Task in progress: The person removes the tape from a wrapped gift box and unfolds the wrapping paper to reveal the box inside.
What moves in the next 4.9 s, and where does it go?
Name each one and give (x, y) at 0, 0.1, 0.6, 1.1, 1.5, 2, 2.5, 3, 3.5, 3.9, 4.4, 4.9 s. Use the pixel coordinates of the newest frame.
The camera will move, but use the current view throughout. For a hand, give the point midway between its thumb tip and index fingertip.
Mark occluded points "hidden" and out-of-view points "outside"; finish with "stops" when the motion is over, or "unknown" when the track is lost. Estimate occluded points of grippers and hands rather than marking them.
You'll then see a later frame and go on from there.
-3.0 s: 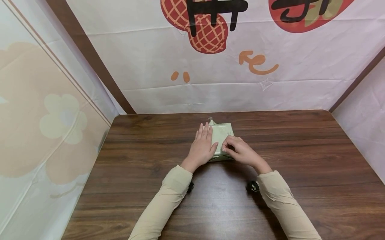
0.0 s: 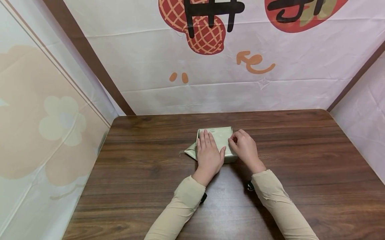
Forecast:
green and peach wrapping paper: (217, 143) (217, 143) (219, 140) (219, 140) (219, 140) (221, 136) (221, 137) (221, 138) (221, 144) (221, 156) (221, 160) (221, 161)
strip of clear tape: (229, 139) (230, 139) (238, 137) (247, 137) (251, 137) hidden hidden hidden hidden (252, 138) stops
right hand: (223, 139) (224, 139) (231, 136) (241, 137) (246, 136) (228, 128) (218, 130) (218, 134) (221, 146) (227, 161) (231, 183) (232, 193)

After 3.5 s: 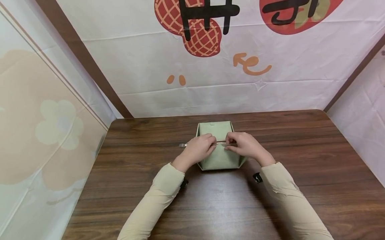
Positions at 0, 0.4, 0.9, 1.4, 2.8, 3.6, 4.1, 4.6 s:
green and peach wrapping paper: (218, 145) (219, 157) (219, 161) stops
left hand: (206, 146) (203, 163) (203, 184) (202, 192) (201, 186) (203, 174) (204, 155) (203, 148)
right hand: (219, 147) (224, 163) (229, 185) (230, 194) (224, 186) (225, 185) (222, 173) (216, 150)

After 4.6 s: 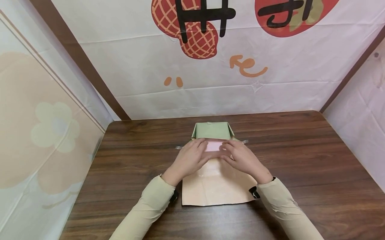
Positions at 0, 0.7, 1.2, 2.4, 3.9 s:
left hand: (200, 149) (188, 133) (183, 132) (184, 128) unknown
right hand: (213, 151) (217, 128) (220, 123) (216, 126) unknown

